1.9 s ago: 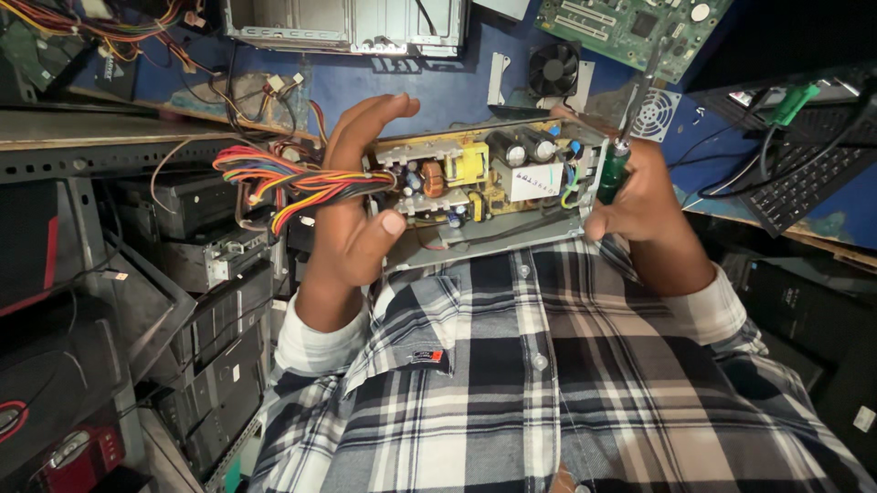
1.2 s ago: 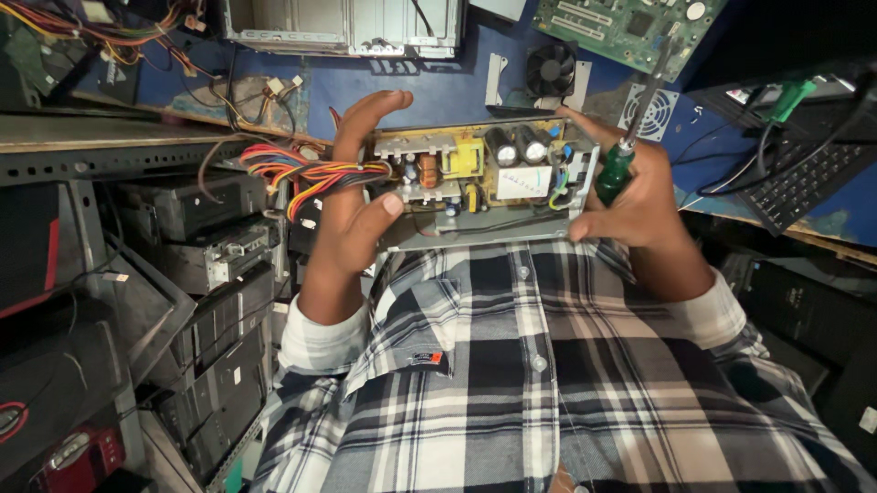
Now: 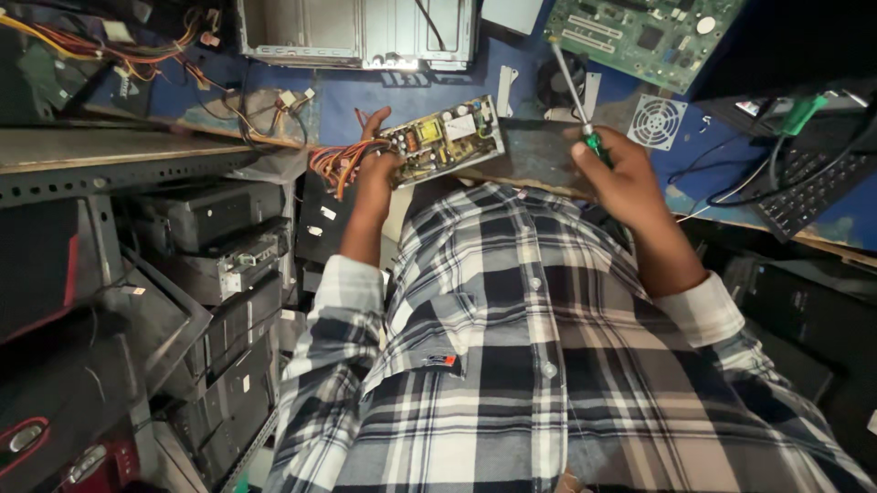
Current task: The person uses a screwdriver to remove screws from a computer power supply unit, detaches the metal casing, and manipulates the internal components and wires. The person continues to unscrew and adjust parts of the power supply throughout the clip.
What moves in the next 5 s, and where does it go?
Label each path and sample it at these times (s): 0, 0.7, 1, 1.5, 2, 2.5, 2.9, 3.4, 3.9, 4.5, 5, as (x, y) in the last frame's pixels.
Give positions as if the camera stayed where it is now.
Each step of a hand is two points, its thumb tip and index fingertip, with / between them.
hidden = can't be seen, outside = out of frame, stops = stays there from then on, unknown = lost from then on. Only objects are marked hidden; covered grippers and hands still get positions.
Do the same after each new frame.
open power supply unit with coloured wires: (441, 141) (433, 128) (417, 125) (425, 124) (405, 115) (405, 117) (380, 113) (370, 108) (378, 115) (380, 119) (384, 122)
green-handled screwdriver: (588, 130) (557, 175) (557, 186) (563, 195) (561, 188) (560, 169) (577, 170) (564, 164) (567, 157) stops
left hand: (400, 160)/(389, 107) (429, 114)/(406, 94) (452, 148)/(437, 125) (456, 181)/(437, 176) (457, 181)/(460, 132) (462, 176)/(462, 120) (471, 171)/(472, 129) (471, 173)/(474, 130) (473, 172)/(476, 130) stops
right hand: (578, 150)/(570, 134) (562, 194)/(566, 167) (558, 197)/(570, 181) (559, 205)/(571, 195) (557, 199)/(567, 187) (563, 176)/(588, 178) (577, 175)/(610, 184) (586, 182)/(587, 178) (592, 172)/(563, 141) (593, 165)/(570, 140) (586, 156)/(564, 135)

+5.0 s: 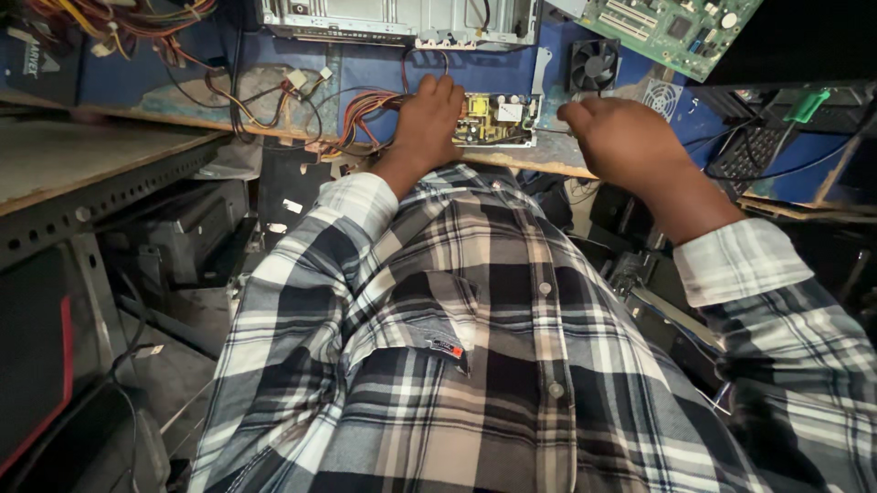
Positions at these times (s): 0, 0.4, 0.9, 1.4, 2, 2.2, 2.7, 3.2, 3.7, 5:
green-handled screwdriver: (569, 133) (567, 127) (564, 100) (572, 123) (575, 132) (564, 130) (563, 128) (562, 129) (562, 127) (561, 112)
left hand: (452, 145)/(457, 100) (530, 142)/(546, 116) (555, 137)/(562, 107) (562, 119)/(591, 102) (559, 151)/(568, 119) (556, 147)/(583, 118) (551, 142)/(572, 120) (550, 140)/(567, 112) (549, 145)/(557, 110) (551, 136)/(563, 110)
right hand: (589, 136)/(567, 116) (559, 132)/(558, 103) (582, 99)/(603, 94) (595, 131)/(592, 118) (568, 146)/(593, 136) (589, 149)/(577, 129) (588, 150)/(579, 128) (565, 143)/(578, 122) (563, 147)/(582, 124) (531, 151)/(549, 119)

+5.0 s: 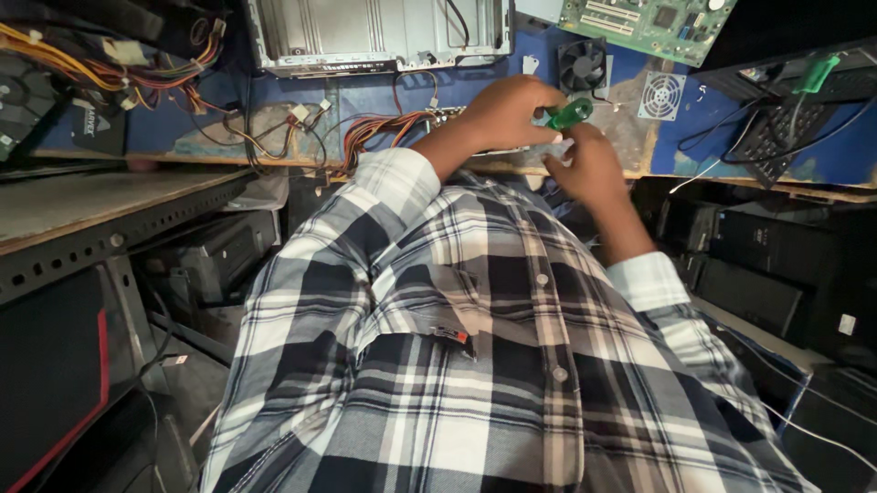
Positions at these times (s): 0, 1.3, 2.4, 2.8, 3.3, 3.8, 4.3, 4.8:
green-handled screwdriver: (565, 116) (473, 105) (473, 155) (483, 147) (487, 144) (438, 129) (434, 115) (409, 143)
small silver screw: hidden (579, 200) (573, 222) (594, 215) (611, 216) (649, 182) (633, 150) hidden
left hand: (556, 141)/(566, 114) (502, 142)/(498, 121) (491, 184)/(486, 163) (501, 177)/(497, 159) (504, 173)/(499, 155) (467, 148)/(460, 136) (438, 134)/(427, 129) (418, 156)/(409, 151)
right hand: (543, 159)/(558, 126) (585, 206)/(579, 185) (579, 233)/(578, 213) (602, 223)/(602, 206) (620, 229)/(624, 215) (666, 197)/(663, 187) (642, 158)/(645, 148) (865, 56)/outside

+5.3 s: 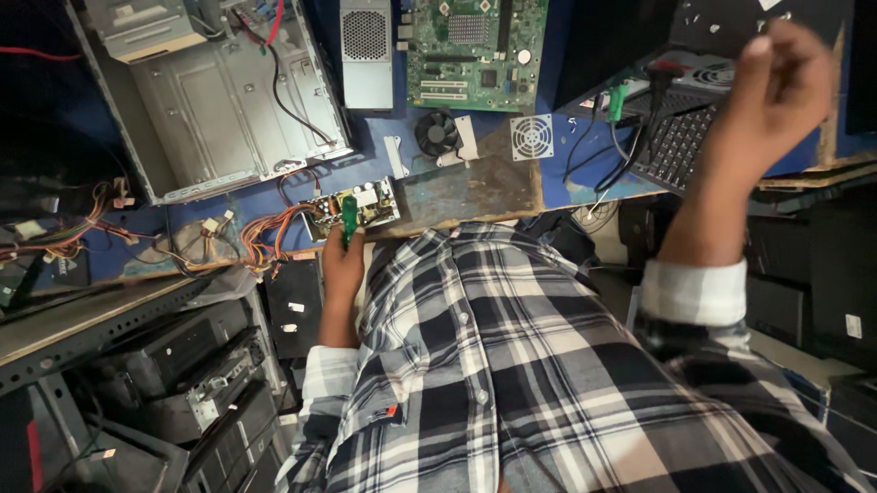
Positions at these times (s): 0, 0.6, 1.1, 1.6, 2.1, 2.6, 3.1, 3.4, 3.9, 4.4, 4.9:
open power supply unit with coloured wires: (352, 210) (352, 210) (352, 210) (352, 210) (361, 206) (370, 206) (384, 203) (386, 202) (394, 201) (401, 198) (404, 195)
green-handled screwdriver: (349, 220) (349, 221) (335, 218) (317, 217) (342, 209) (354, 207) (358, 206) (359, 207) (359, 206) (363, 203) (391, 189)
left hand: (360, 230)/(358, 235) (360, 231)/(358, 234) (348, 226)/(347, 227) (328, 231)/(329, 227) (356, 222)/(343, 217) (371, 222)/(353, 213) (374, 223)/(357, 216) (375, 223)/(357, 214) (374, 223)/(357, 216) (378, 221)/(361, 212) (395, 210)/(380, 196)
right hand: (750, 41)/(760, 33) outside/(686, 448) outside/(559, 462) outside (454, 200)/(442, 186) (436, 217)/(430, 194) (443, 209)/(438, 192) (458, 194)/(453, 171) (445, 190)/(449, 185) (452, 184)/(455, 180) (459, 192)/(461, 192)

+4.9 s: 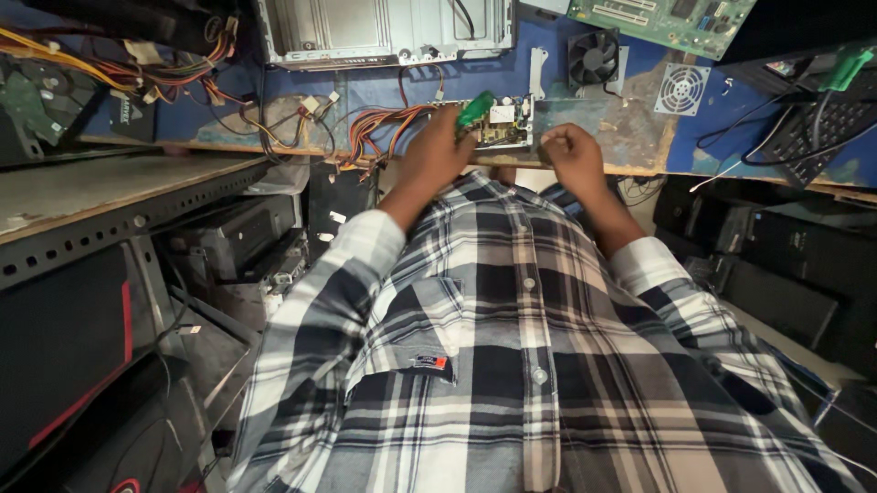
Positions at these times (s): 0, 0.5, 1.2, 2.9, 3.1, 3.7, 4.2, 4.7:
green-handled screwdriver: (473, 112) (517, 95) (509, 94) (634, 208) (637, 205) (646, 194) (609, 172) (559, 186)
small silver screw: hidden hidden hidden hidden hidden hidden (505, 150) (477, 158)
left hand: (472, 137)/(458, 118) (518, 128)/(501, 93) (512, 129)/(493, 98) outside outside/(874, 10) (695, 49)/(695, 39) (494, 155)/(498, 142) (461, 165)/(468, 157)
right hand: (541, 133)/(541, 134) (519, 130)/(524, 132) (514, 130)/(521, 134) (615, 225)/(616, 217) (617, 225)/(618, 214) (629, 211)/(629, 199) (609, 190)/(613, 165) (559, 202)/(563, 173)

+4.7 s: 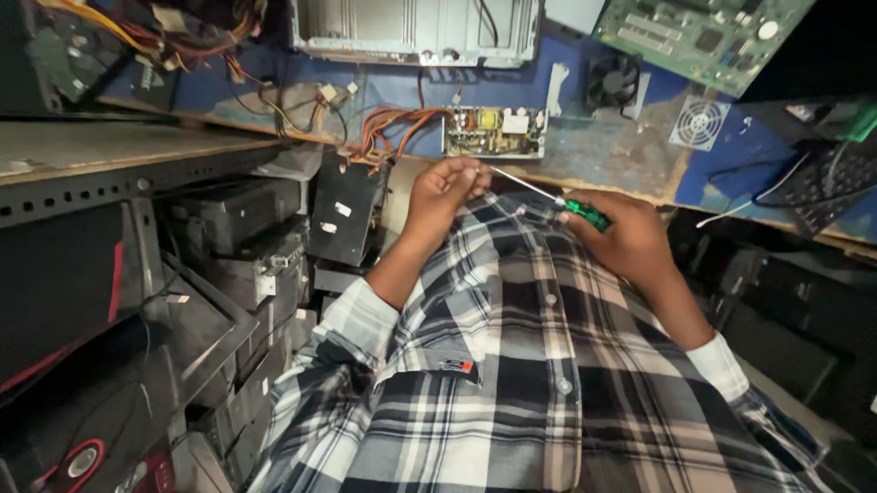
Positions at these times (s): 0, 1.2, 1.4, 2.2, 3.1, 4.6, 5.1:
green-handled screwdriver: (566, 204) (552, 220) (551, 217) (550, 210) (552, 209) (626, 192) (623, 186)
small silver screw: (488, 167) (488, 170) (490, 168) (485, 157) (490, 159) (566, 151) (566, 153)
left hand: (471, 172)/(479, 165) (478, 170)/(488, 164) (481, 166)/(490, 162) (481, 162)/(493, 152) (486, 164)/(500, 155) (471, 162)/(478, 147) (473, 163)/(480, 150)
right hand: (563, 220)/(571, 192) (553, 232)/(554, 216) (554, 227)/(551, 215) (548, 225)/(552, 213) (556, 221)/(556, 213) (615, 199)/(637, 193) (615, 195)/(635, 188)

